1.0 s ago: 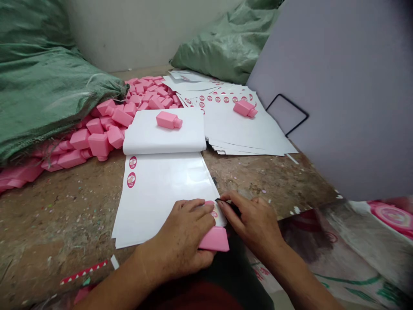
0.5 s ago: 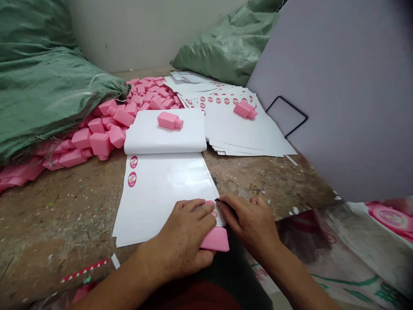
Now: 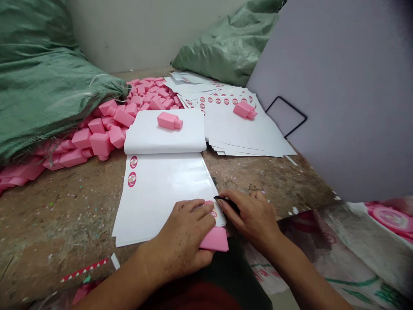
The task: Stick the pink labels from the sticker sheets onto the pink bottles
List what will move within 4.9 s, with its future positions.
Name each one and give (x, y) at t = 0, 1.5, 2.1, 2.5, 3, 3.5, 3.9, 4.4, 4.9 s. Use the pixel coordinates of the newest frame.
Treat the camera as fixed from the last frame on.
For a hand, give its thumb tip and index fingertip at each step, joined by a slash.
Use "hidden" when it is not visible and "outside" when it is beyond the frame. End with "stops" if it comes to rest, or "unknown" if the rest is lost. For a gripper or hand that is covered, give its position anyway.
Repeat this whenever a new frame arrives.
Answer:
pink plastic bottle: (214, 239) (187, 196) (172, 230) (168, 227) (155, 235) (161, 261) (184, 293) (159, 262) (162, 258)
black tweezers: (228, 203) (267, 240) (210, 219) (208, 214) (213, 212) (217, 221) (236, 210) (216, 241) (214, 234)
pink and cream label: (214, 213) (239, 241) (192, 234) (188, 229) (188, 224) (190, 233) (192, 239) (194, 247) (191, 245)
left hand: (208, 250)/(214, 231) (201, 201)/(195, 195) (177, 219)/(171, 199) (157, 206)/(164, 193) (169, 224)/(162, 197) (180, 294)/(185, 237) (183, 280)/(200, 249) (173, 277)/(195, 256) (174, 271)/(194, 258)
right hand: (222, 197)/(220, 200) (240, 244)/(238, 239) (192, 222)/(196, 202) (192, 216)/(197, 201) (196, 211)/(200, 197) (204, 219)/(201, 207) (217, 210)/(219, 208) (195, 251)/(196, 254) (194, 242)/(199, 249)

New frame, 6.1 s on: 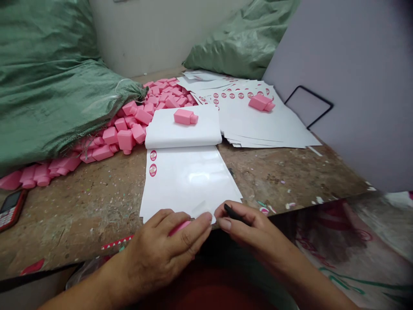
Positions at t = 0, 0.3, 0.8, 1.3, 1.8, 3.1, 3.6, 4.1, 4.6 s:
pink plastic bottle: (181, 229) (180, 235) (188, 237) (182, 230) (189, 230) (193, 216) (191, 215) (189, 214) (188, 214)
black tweezers: (233, 214) (235, 212) (241, 209) (247, 201) (237, 204) (214, 201) (212, 200) (214, 200) (218, 209)
pink and cream label: (209, 218) (198, 208) (210, 221) (198, 203) (215, 214) (194, 212) (193, 211) (195, 214) (191, 211)
left hand: (193, 241)/(213, 226) (189, 239)/(207, 223) (205, 264)/(211, 214) (204, 248)/(205, 208) (212, 245)/(211, 206) (174, 188)/(188, 184) (174, 188)/(188, 183) (190, 196)/(188, 182) (189, 196)/(184, 184)
right hand: (214, 217)/(217, 226) (216, 217)/(220, 223) (216, 212)/(215, 213) (223, 200)/(226, 207) (216, 206)/(222, 213) (198, 204)/(195, 205) (195, 206)/(192, 204) (195, 205)/(195, 205) (195, 210)/(189, 206)

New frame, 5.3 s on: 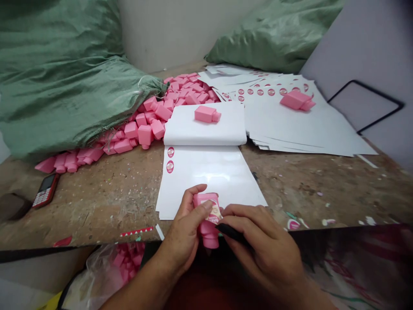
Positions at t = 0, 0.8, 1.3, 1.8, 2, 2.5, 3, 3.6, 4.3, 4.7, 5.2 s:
pink plastic bottle: (208, 219) (206, 211) (210, 218) (208, 216) (207, 216) (209, 215) (209, 215) (208, 213) (202, 217) (205, 214) (214, 228)
black tweezers: (232, 232) (249, 210) (245, 208) (245, 205) (242, 203) (237, 203) (236, 202) (237, 205) (229, 241) (255, 224) (240, 203)
pink and cream label: (212, 213) (212, 215) (222, 216) (223, 217) (221, 214) (215, 212) (214, 212) (213, 212) (203, 213) (205, 208) (217, 223)
left hand: (211, 198)/(205, 187) (211, 201)/(205, 183) (208, 196)/(207, 189) (200, 192)/(204, 186) (199, 190)/(204, 183) (200, 189)/(206, 185) (200, 189)/(206, 185) (217, 205)/(204, 185) (203, 195)/(203, 190) (203, 196)/(202, 187) (230, 237)/(215, 199)
right hand: (231, 224)/(216, 223) (226, 211)/(223, 215) (220, 209)/(227, 217) (225, 206)/(224, 207) (222, 204)/(219, 205) (218, 201)/(215, 201) (217, 201)/(216, 202) (215, 201)/(217, 206) (213, 238)/(201, 215) (226, 223)/(219, 209) (218, 202)/(217, 205)

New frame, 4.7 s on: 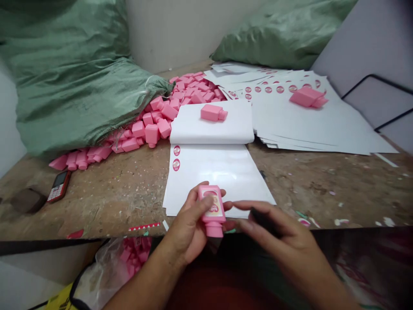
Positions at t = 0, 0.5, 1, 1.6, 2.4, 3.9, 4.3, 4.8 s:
pink plastic bottle: (212, 210) (221, 224) (215, 223) (216, 221) (214, 221) (219, 217) (221, 217) (223, 220)
black tweezers: (263, 220) (248, 199) (250, 204) (253, 219) (254, 221) (253, 232) (246, 230) (253, 230)
pink and cream label: (212, 205) (225, 219) (217, 220) (218, 221) (216, 221) (224, 219) stops
left hand: (211, 192)/(209, 184) (238, 232)/(222, 196) (217, 200)/(219, 193) (228, 214)/(217, 194) (226, 212)/(215, 192) (234, 225)/(216, 192) (238, 225)/(217, 192) (239, 224)/(219, 191)
right hand: (234, 219)/(227, 205) (226, 198)/(224, 201) (227, 204)/(227, 206) (243, 214)/(232, 210) (241, 216)/(232, 213) (243, 222)/(231, 214) (239, 221)/(228, 215) (245, 221)/(231, 213)

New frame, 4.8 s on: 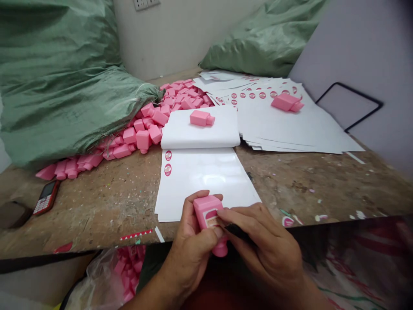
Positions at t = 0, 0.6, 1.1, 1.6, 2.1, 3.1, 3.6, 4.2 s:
pink plastic bottle: (210, 222) (210, 221) (210, 222) (210, 222) (210, 222) (212, 224) (213, 230) (208, 228)
black tweezers: (236, 231) (235, 233) (237, 233) (237, 237) (238, 237) (247, 233) (254, 215) (251, 207)
pink and cream label: (213, 220) (212, 219) (212, 220) (213, 221) (212, 222) (215, 224) (216, 229) (208, 222)
left hand: (224, 226)/(207, 195) (223, 226)/(206, 195) (225, 227)/(205, 194) (226, 228)/(206, 195) (227, 228)/(207, 195) (227, 229)/(208, 196) (225, 234)/(210, 197) (203, 206)/(203, 193)
right hand: (229, 222)/(216, 216) (229, 223)/(215, 217) (229, 224)/(215, 216) (231, 226)/(218, 222) (232, 227)/(219, 223) (228, 223)/(225, 224) (228, 208)/(226, 207) (227, 204)/(226, 205)

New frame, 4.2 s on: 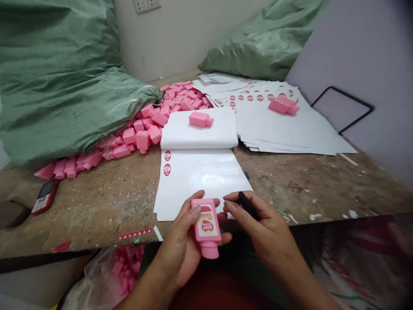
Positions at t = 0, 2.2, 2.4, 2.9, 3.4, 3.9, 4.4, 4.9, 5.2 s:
black tweezers: (248, 206) (236, 185) (258, 188) (206, 219) (196, 216) (193, 215) (193, 212) (179, 215) (183, 209)
pink plastic bottle: (143, 141) (126, 133) (145, 138) (128, 191) (125, 205) (129, 203) (123, 204) stops
left hand: (202, 205)/(202, 193) (149, 143)/(142, 129) (152, 144)/(145, 130) (133, 186)/(136, 181) (134, 197)/(139, 188) (135, 194)/(141, 188) (133, 194)/(138, 185) stops
right hand: (226, 202)/(224, 204) (234, 187)/(229, 184) (245, 185)/(243, 184) (204, 209)/(195, 204) (200, 204)/(190, 204) (186, 212)/(189, 206) (187, 211)/(187, 204) (180, 209)/(173, 207) (180, 205)/(179, 211)

